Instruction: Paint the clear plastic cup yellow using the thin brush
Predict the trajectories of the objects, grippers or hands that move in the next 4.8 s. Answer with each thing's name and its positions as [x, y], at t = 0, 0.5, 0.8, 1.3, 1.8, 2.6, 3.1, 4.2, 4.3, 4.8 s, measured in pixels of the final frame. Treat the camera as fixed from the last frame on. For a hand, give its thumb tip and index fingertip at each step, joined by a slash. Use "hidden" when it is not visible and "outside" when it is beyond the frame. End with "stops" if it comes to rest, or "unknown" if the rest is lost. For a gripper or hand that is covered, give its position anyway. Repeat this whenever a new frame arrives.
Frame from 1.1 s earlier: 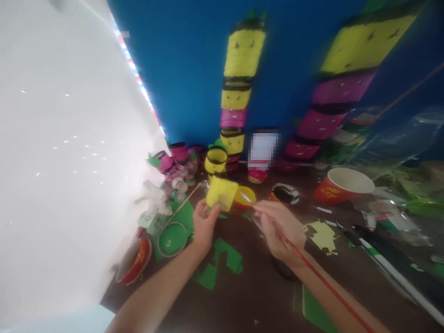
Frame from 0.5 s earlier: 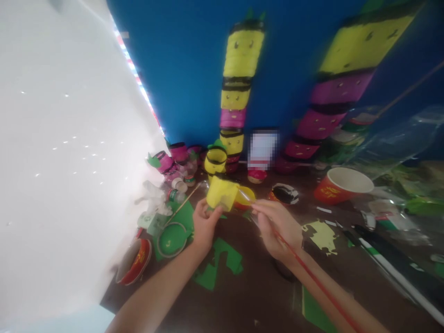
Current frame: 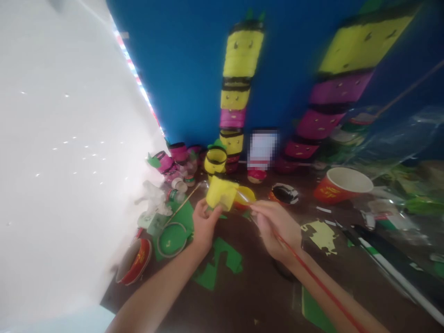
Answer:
thin red paintbrush: [297, 257] [298, 259] [297, 257] [299, 257] [294, 262] [294, 262] [296, 263] [299, 262] [308, 250] [307, 227]
right hand: [261, 216]/[250, 212] [263, 215]/[253, 209] [261, 216]/[250, 212] [263, 219]/[252, 216] [258, 219]/[248, 215] [259, 220]/[248, 216] [258, 221]/[248, 218] [256, 225]/[246, 226] [267, 212]/[255, 211] [254, 200]/[255, 206]

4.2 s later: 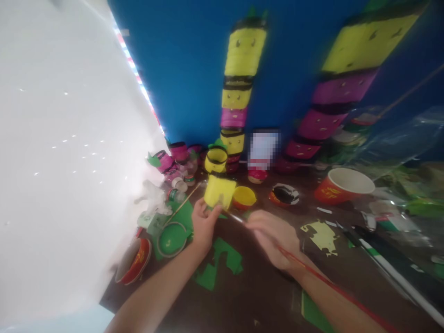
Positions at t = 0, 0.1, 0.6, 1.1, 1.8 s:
thin red paintbrush: [300, 263] [310, 251] [308, 228] [325, 207] [311, 211]
right hand: [257, 226]/[247, 227] [267, 212]/[256, 211] [255, 200]/[255, 206] [270, 194]/[266, 203] [259, 198]/[260, 205]

